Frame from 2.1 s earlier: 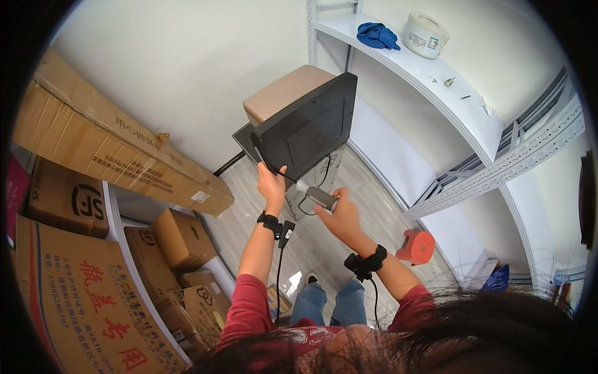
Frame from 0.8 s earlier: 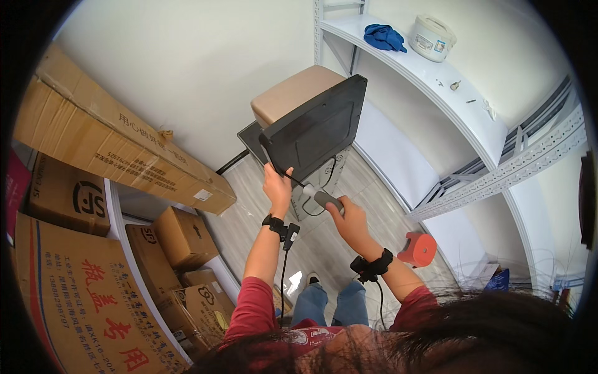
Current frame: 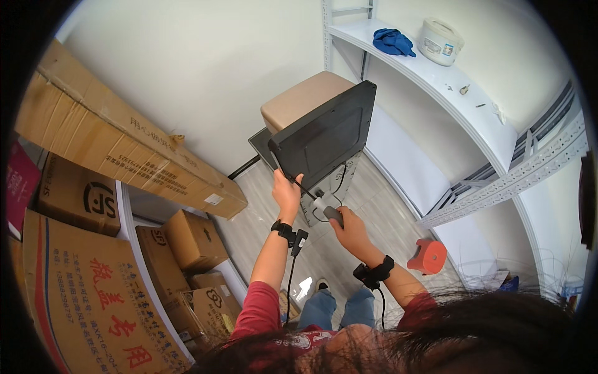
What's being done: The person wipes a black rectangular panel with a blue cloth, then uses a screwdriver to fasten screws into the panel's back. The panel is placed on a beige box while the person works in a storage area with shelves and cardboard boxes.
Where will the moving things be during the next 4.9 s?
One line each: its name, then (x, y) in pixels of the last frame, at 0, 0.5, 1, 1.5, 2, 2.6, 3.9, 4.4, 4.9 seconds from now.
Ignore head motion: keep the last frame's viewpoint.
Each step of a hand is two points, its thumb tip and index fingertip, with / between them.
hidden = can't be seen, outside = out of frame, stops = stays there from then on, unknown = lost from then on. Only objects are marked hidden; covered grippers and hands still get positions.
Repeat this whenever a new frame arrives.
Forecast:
large screwdriver with gray and white handle: (322, 206) (339, 210) (389, 184) (464, 128) (466, 113) (462, 103) (457, 108) (444, 125) (431, 156)
small screw: hidden hidden hidden hidden hidden hidden (433, 83) (413, 103) (397, 144)
left hand: (302, 175)/(285, 172) (301, 176)/(282, 169) (336, 175)/(332, 163) (454, 122)/(453, 121) (442, 96)/(443, 94) (441, 99)/(440, 96) (426, 84)/(427, 83) (405, 104)/(404, 102) (386, 143)/(385, 141)
right hand: (332, 219)/(337, 212) (350, 217)/(352, 215) (397, 199)/(403, 187) (464, 143)/(467, 138) (467, 124)/(470, 119) (464, 113)/(467, 109) (463, 121)/(463, 111) (453, 138)/(450, 124) (443, 167)/(438, 153)

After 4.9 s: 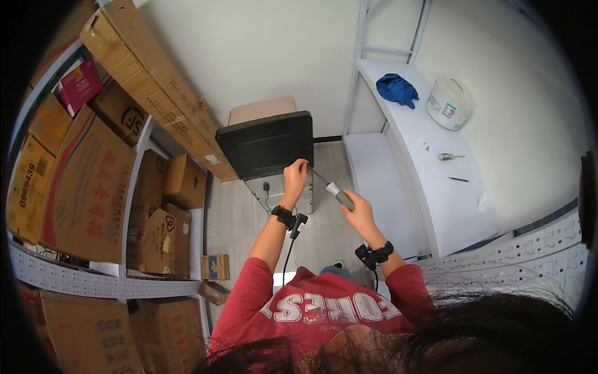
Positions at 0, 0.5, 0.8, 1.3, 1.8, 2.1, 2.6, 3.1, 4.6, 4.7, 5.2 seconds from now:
large screwdriver with gray and white handle: (335, 190) (303, 221) (313, 216) (332, 190) (327, 187) (331, 184) (338, 170) (331, 171) (317, 165) stops
small screw: (308, 166) (283, 192) (295, 184) (320, 159) (320, 154) (322, 151) (318, 139) (312, 156) hidden hidden hidden
left hand: (304, 163)/(306, 162) (287, 196)/(286, 188) (297, 191)/(296, 178) (315, 178)/(319, 161) (310, 148)/(317, 142) (309, 164)/(315, 154) (318, 164)/(313, 147) (311, 148)/(312, 137) (313, 154)/(317, 146) (309, 154)/(316, 147) (309, 152)/(314, 148)
right hand: (342, 205)/(345, 191) (309, 237)/(314, 223) (315, 232)/(321, 219) (332, 205)/(339, 196) (325, 200)/(332, 192) (329, 197)/(337, 189) (341, 185)/(346, 174) (337, 181)/(339, 175) (320, 165)/(326, 161) (322, 165)/(328, 161) (323, 169)/(321, 167)

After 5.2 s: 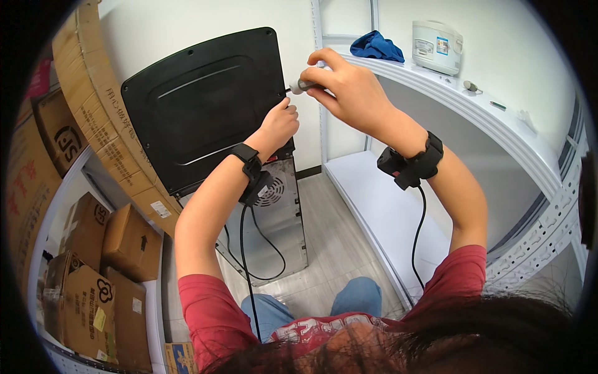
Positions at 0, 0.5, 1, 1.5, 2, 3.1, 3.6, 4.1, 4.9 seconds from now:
large screwdriver with gray and white handle: (299, 86) (293, 90) (282, 97) (293, 94) (284, 96) (293, 96) (286, 99) (270, 100) (274, 101)
left hand: (281, 138)/(288, 127) (289, 129)/(287, 130) (292, 126)/(290, 127) (295, 125)/(295, 123) (290, 128)/(289, 125) (295, 132)/(294, 131) (306, 121)/(307, 117) (301, 120)/(302, 115) (299, 124)/(300, 118)
right hand: (316, 89)/(309, 80) (294, 89)/(287, 71) (290, 99)/(283, 83) (307, 106)/(285, 100) (316, 100)/(299, 94) (330, 96)/(314, 91) (312, 102)/(306, 91) (299, 108)/(292, 95) (303, 107)/(286, 92)

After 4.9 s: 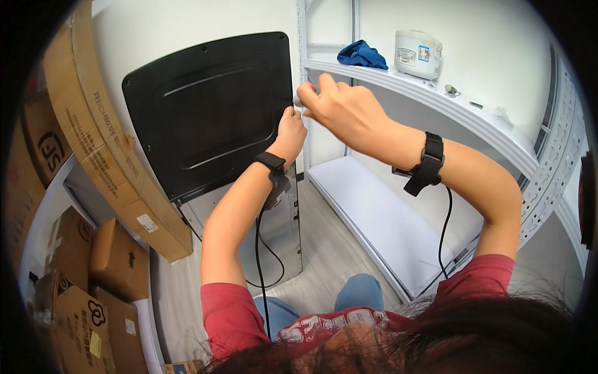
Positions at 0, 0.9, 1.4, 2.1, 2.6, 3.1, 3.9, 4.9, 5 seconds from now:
large screwdriver with gray and white handle: (298, 101) (311, 98) (304, 94) (312, 98) (301, 94) (312, 94) (316, 96) (323, 93) (323, 94)
left hand: (297, 129)/(297, 123) (295, 136)/(295, 133) (296, 134)/(295, 129) (295, 137)/(294, 133) stops
right hand: (324, 107)/(312, 93) (320, 110)/(330, 92) (317, 101)/(326, 85) (346, 104)/(336, 91) (320, 99)/(317, 82) (327, 98)/(342, 83) (334, 107)/(342, 88) (338, 95)/(361, 90) (339, 96)/(362, 90)

